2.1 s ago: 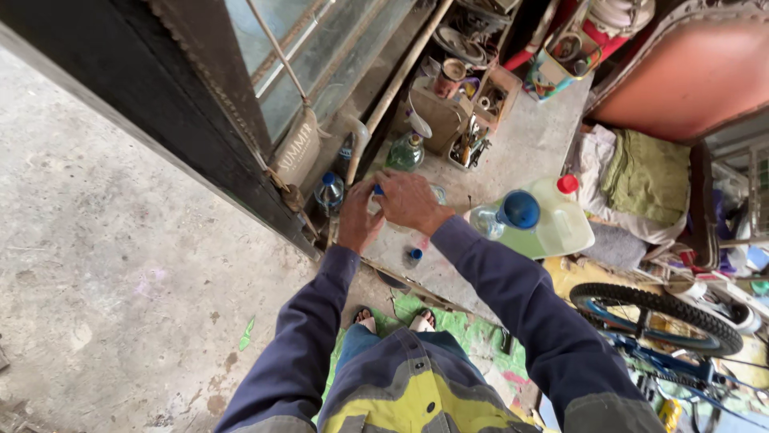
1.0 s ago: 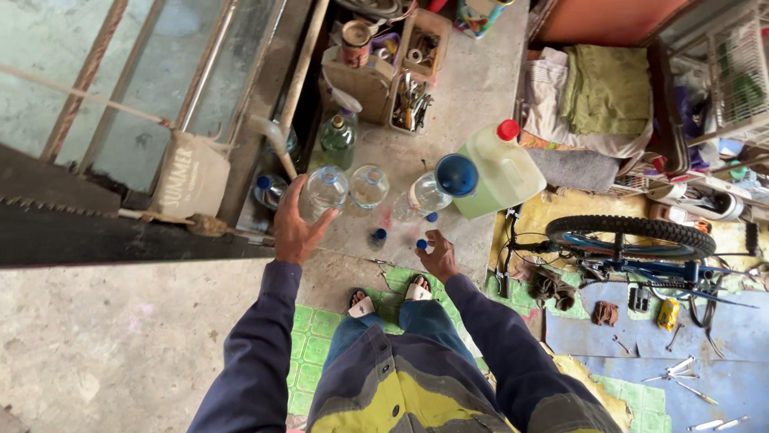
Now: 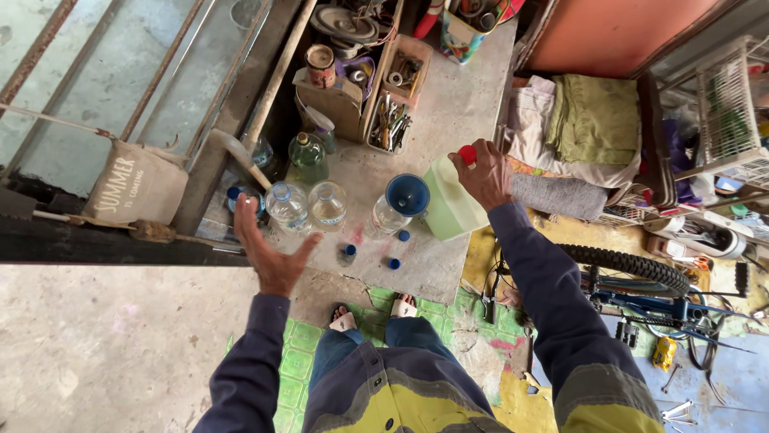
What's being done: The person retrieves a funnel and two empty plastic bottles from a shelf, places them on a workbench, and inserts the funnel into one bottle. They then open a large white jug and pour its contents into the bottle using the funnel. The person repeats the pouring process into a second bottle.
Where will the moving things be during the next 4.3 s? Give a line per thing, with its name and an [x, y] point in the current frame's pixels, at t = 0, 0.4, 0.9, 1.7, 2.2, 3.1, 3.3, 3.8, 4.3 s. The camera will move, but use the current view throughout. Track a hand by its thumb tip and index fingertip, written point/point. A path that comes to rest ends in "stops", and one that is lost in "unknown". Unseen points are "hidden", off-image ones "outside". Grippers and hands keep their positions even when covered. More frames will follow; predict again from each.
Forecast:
left hand: [320, 235]/[251, 199] [419, 246]/[388, 207] [457, 192]/[464, 190] [482, 194]/[475, 192] [483, 196]/[475, 195] [486, 195]/[470, 198] [485, 196]/[472, 195] stops
right hand: [452, 156]/[472, 152] [452, 156]/[470, 153] [450, 156]/[466, 151] [455, 164]/[461, 146] [440, 154]/[467, 155] [446, 157]/[468, 149] [445, 155]/[465, 151] [466, 171]/[450, 156] [460, 166]/[456, 150]

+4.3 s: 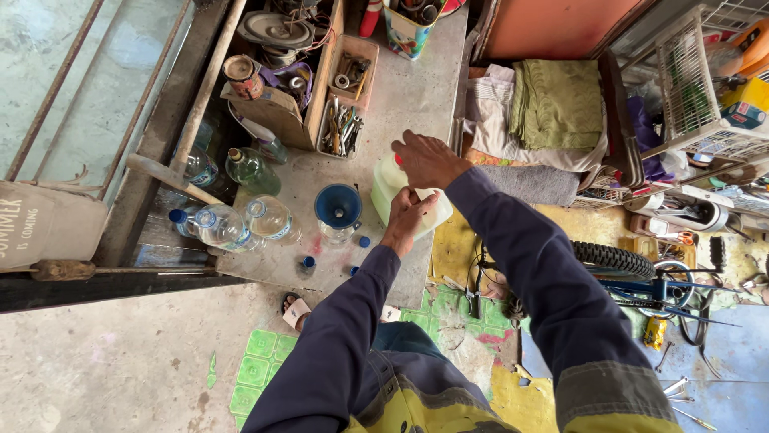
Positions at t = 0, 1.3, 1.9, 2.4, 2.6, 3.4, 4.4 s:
large white jug with yellow label: [402, 196] [410, 190] [405, 190] [418, 193] [431, 204] [439, 235] [448, 230]
red jug cap: [399, 158] [403, 269] hidden hidden hidden hidden hidden
left hand: [434, 197]/[428, 194] [431, 201]/[427, 192] [430, 191]/[423, 192] [440, 194]/[433, 195] [457, 208]/[448, 208] [423, 240]/[422, 241] [413, 242]/[409, 241]
right hand: [405, 169]/[400, 153] [396, 273]/[400, 262] [444, 210]/[434, 207] [441, 219]/[435, 208] [460, 206]/[438, 203] [483, 215]/[453, 219] [500, 202]/[473, 207]

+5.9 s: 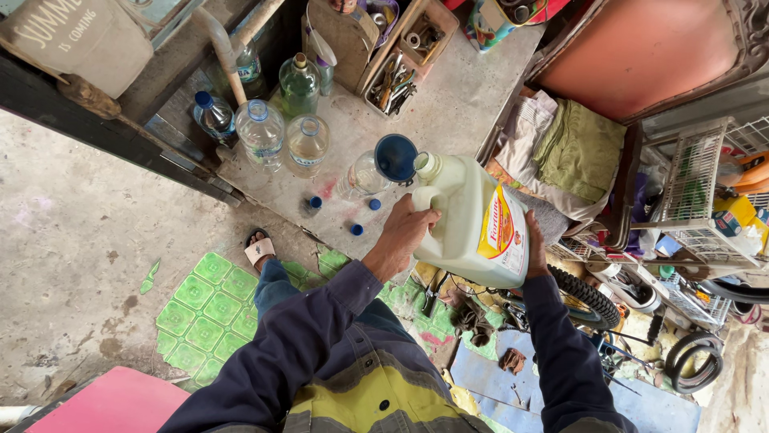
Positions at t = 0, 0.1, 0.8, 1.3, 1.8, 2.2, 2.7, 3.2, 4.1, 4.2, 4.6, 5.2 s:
right hand: [534, 212]/[502, 208] [535, 211]/[504, 207] [546, 206]/[520, 202] [549, 203]/[522, 202] [550, 202]/[522, 201] [551, 201]/[524, 202] [551, 201]/[525, 200] stops

